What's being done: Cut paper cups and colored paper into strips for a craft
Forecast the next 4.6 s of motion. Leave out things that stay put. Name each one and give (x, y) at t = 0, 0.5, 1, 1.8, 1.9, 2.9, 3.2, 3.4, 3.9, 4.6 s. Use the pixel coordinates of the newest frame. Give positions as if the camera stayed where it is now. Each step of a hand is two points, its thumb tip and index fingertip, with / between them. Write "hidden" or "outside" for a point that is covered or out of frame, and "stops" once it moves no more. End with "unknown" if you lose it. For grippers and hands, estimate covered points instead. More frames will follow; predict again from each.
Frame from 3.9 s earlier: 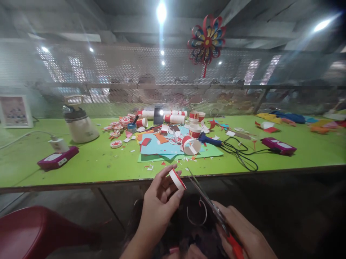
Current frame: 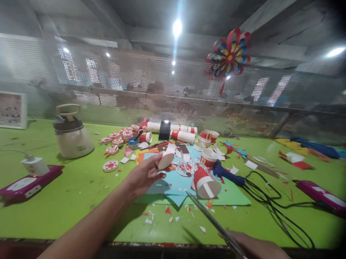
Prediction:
cut-off paper cup bottom: (166, 160) (139, 143) (149, 149) (156, 154) (157, 155) (164, 165) (165, 167) (166, 168) (168, 168) (165, 162)
scissors with red and yellow handles: hidden (231, 220) (222, 215) (210, 203) (211, 202) (203, 202) stops
red and white cut paper cup: (205, 183) (205, 183) (205, 183) (205, 183) (205, 183) (205, 183) (202, 176) (201, 175) (204, 178) (206, 171)
left hand: (162, 154)/(168, 157) (134, 140)/(140, 140) (144, 145)/(149, 144) (154, 152)/(159, 151) (155, 152)/(160, 151) (164, 159)/(169, 162) (166, 160)/(171, 160) (168, 161)/(172, 162) (170, 163)/(171, 159) (165, 156)/(169, 158)

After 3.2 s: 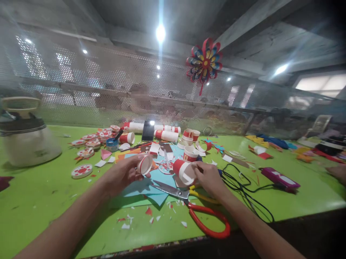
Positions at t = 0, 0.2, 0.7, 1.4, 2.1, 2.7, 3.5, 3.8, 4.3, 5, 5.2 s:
cut-off paper cup bottom: (145, 165) (146, 165) (149, 166) (145, 160) (141, 161) (149, 164) (154, 165) (152, 164) (149, 163) (148, 162) (147, 161)
red and white cut paper cup: (184, 171) (183, 170) (185, 172) (187, 167) (177, 146) stops
left hand: (146, 157)/(151, 157) (147, 158)/(153, 159) (150, 160)/(152, 156) (145, 153)/(150, 155) (142, 151)/(147, 155) (148, 158)/(155, 152) (158, 171)/(158, 159) (152, 159)/(156, 158) (147, 154)/(152, 161) (145, 155)/(151, 159) (144, 153)/(149, 155)
right hand: (190, 166)/(189, 165) (191, 165)/(189, 162) (195, 168)/(187, 163) (194, 162)/(192, 160) (179, 136)/(180, 133) (174, 162)/(172, 165) (174, 173)/(171, 176) stops

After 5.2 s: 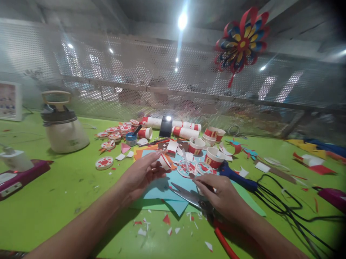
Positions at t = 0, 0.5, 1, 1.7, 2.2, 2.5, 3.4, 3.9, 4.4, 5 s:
left hand: (163, 153)/(168, 155) (166, 156)/(168, 153) (175, 169)/(172, 154) (175, 169)/(174, 156) (175, 169)/(176, 157) (177, 169)/(177, 159) (176, 174)/(174, 155) (175, 175)/(174, 156) (176, 169)/(176, 154) (171, 162)/(173, 155)

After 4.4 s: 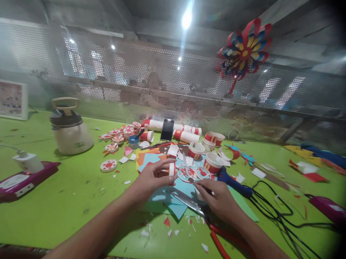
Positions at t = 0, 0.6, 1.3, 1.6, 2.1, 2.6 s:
cut-off paper cup bottom: (172, 170) (170, 173) (169, 174) (163, 167) (160, 165) (157, 163)
scissors with red and yellow handles: (205, 214) (205, 214) (205, 214) (208, 216) (209, 216) (223, 207)
left hand: (178, 177)/(178, 162) (173, 170)/(174, 163) (170, 169)/(171, 159) (167, 166)/(168, 155) (165, 161)/(164, 156) (161, 156)/(160, 157)
right hand: (197, 186)/(193, 189) (197, 185)/(192, 187) (218, 206)/(213, 208) (244, 244)/(217, 219) (237, 240)/(212, 206) (251, 236)/(226, 202)

